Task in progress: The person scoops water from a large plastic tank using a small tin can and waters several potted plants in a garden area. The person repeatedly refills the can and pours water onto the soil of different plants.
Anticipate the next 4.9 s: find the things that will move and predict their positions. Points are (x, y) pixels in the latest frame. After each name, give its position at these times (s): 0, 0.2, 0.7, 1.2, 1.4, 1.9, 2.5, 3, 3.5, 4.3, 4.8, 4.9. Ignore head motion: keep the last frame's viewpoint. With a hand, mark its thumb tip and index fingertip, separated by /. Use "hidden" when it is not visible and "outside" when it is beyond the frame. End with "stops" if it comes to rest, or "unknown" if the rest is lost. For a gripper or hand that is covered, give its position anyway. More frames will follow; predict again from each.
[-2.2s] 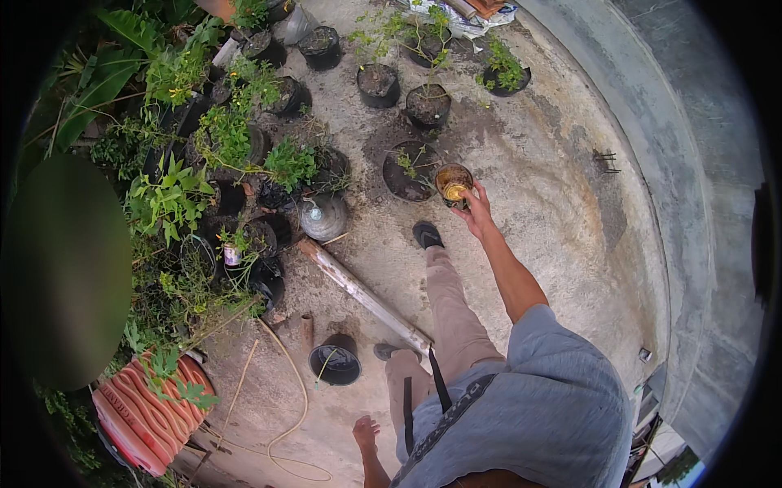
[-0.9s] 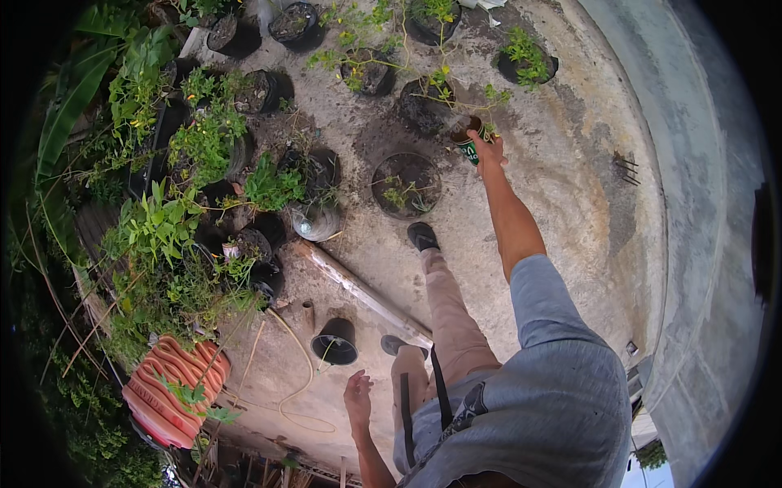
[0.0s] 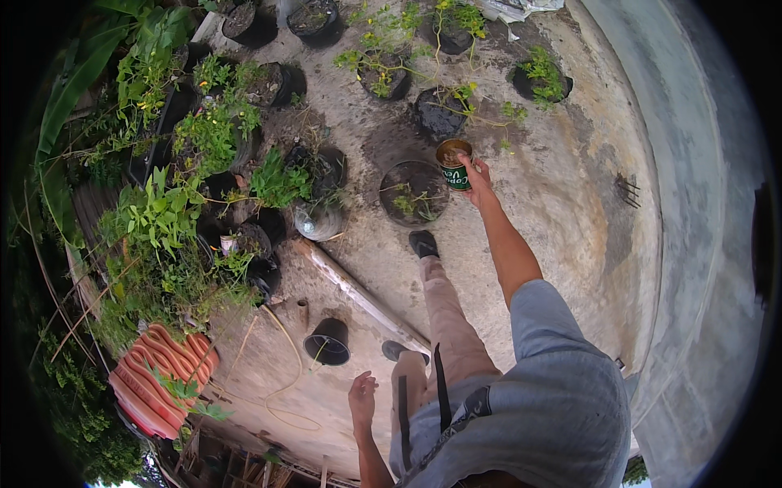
green tin can with gold interior: (456, 165) (430, 138) (409, 107) (417, 66) (430, 46) (431, 38) (363, 190) (346, 327) (328, 344) (333, 349) (331, 388) (337, 392)
left hand: (370, 380)/(370, 373) (370, 386)/(371, 381) (382, 393)/(382, 387) (388, 399)/(389, 393) (388, 398)/(389, 393) (386, 398)/(387, 391) (386, 395)/(388, 389) (378, 391)/(378, 389) (387, 398)/(380, 398) (382, 397)/(374, 396) (365, 402)/(364, 399) (359, 407)/(360, 403)
right hand: (458, 154)/(475, 160) (431, 125)/(454, 135) (406, 88)/(442, 100) (407, 67)/(439, 59) (416, 55)/(446, 43) (407, 56)/(437, 28) (372, 188)/(380, 186) (344, 334)/(349, 307) (339, 350)/(322, 342) (333, 349)/(328, 339) (339, 393)/(329, 375) (348, 399)/(336, 379)

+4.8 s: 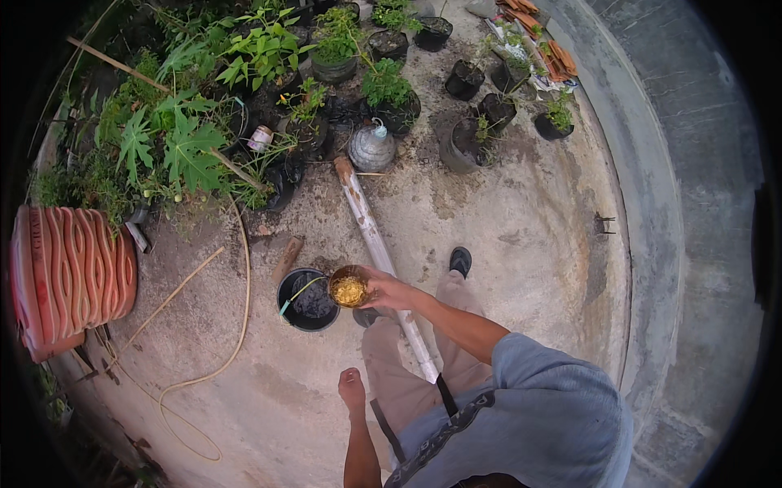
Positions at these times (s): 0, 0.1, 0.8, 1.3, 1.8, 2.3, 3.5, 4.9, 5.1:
green tin can with gold interior: (351, 287) (382, 265) (602, 254) (618, 259) (634, 195) (609, 137) (576, 143) (586, 132) (594, 122)
left hand: (355, 370)/(351, 369) (345, 375)/(345, 374) (422, 295)/(418, 296) (471, 227)/(463, 230) (535, 151)/(525, 155) (553, 213)/(546, 221) (613, 251)/(606, 262) (609, 193)/(599, 202) (610, 166)/(598, 174)
right hand: (367, 290)/(354, 268) (403, 273)/(387, 246) (609, 269)/(606, 254) (623, 270)/(617, 265) (640, 202)/(635, 202) (614, 140)/(613, 140) (580, 142)/(581, 147) (592, 132)/(590, 137) (601, 124)/(596, 126)

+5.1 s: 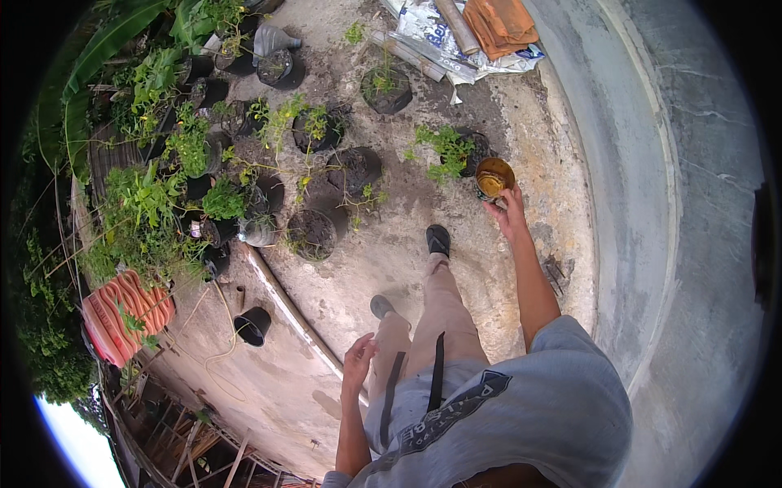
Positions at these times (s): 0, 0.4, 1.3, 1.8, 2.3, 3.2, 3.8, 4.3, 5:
green tin can with gold interior: (494, 179) (362, 227) (275, 205) (266, 167) (274, 187) (272, 179) (286, 178) (279, 177) (299, 182)
left hand: (374, 343)/(372, 335) (327, 267)/(334, 240) (277, 225)/(270, 217) (268, 187)/(261, 190) (273, 207)/(270, 203) (271, 196)/(264, 194) (288, 198)/(278, 197) (281, 193)/(272, 189) (302, 200)/(288, 197)
right hand: (500, 190)/(507, 180) (375, 240)/(388, 203) (276, 215)/(284, 204) (211, 164)/(223, 171) (221, 107)/(230, 102) (234, 191)/(247, 190) (225, 134)/(234, 133) (273, 184)/(289, 178) (267, 190)/(280, 195)

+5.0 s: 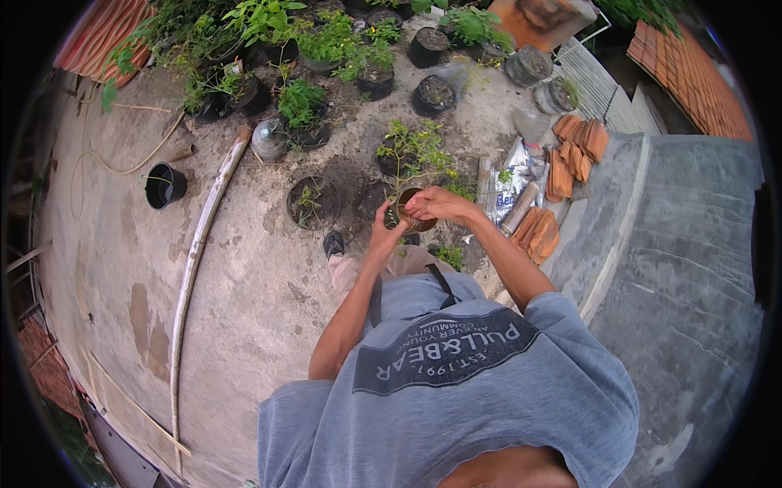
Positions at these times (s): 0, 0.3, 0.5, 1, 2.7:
green tin can with gold interior: (412, 210) (416, 214) (411, 211) (403, 215) (394, 235)
left hand: (403, 221)/(388, 201) (411, 226)/(397, 204) (401, 223)/(388, 202) (396, 227)/(380, 207) (388, 246)/(378, 225)
right hand: (414, 202)/(411, 211) (407, 213)/(413, 219) (407, 199)/(412, 212) (419, 169)/(414, 178) (388, 228)/(388, 235)

